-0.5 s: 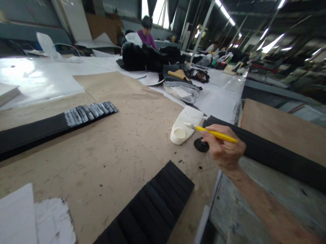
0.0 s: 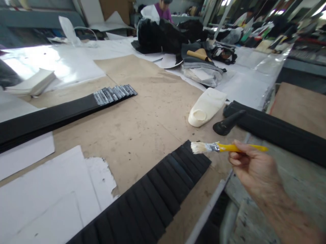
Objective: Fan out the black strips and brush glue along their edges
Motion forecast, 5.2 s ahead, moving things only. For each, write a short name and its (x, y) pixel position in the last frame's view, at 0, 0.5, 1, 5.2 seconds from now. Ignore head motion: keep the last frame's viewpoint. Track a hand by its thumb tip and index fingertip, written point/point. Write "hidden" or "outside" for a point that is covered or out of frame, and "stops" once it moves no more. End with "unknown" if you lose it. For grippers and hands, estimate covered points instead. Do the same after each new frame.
yellow-handled glue brush: (227, 148) (170, 191) outside (226, 140)
right hand: (234, 145)/(239, 145) (173, 184)/(179, 182) (68, 243)/(83, 239) (223, 133)/(223, 137)

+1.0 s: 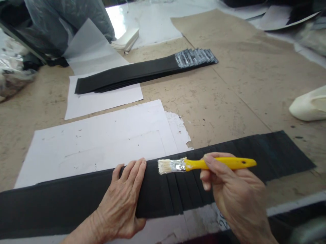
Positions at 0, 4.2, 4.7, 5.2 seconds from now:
yellow-handled glue brush: (205, 164) outside outside (245, 184)
right hand: (207, 156)/(208, 160) outside outside (246, 177)/(240, 176)

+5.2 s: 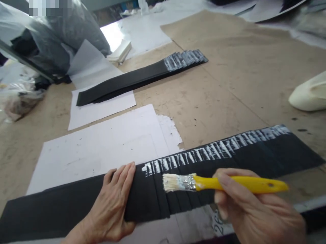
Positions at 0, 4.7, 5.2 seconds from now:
yellow-handled glue brush: (222, 183) (297, 197) (186, 204)
right hand: (221, 176)/(219, 175) (313, 193)/(317, 192) (182, 196)/(185, 194)

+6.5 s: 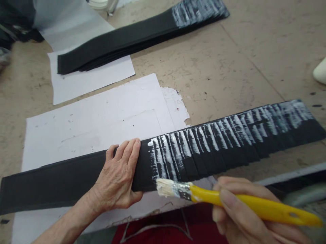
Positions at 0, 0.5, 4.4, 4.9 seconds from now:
yellow-handled glue brush: (229, 199) (255, 176) hidden outside
right hand: (216, 188)/(219, 190) (249, 170)/(252, 166) unknown

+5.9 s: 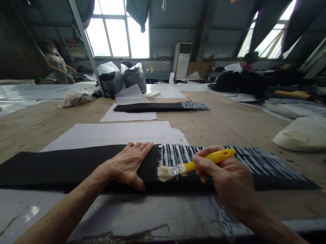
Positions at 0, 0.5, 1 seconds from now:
yellow-handled glue brush: (196, 164) (201, 160) (205, 156)

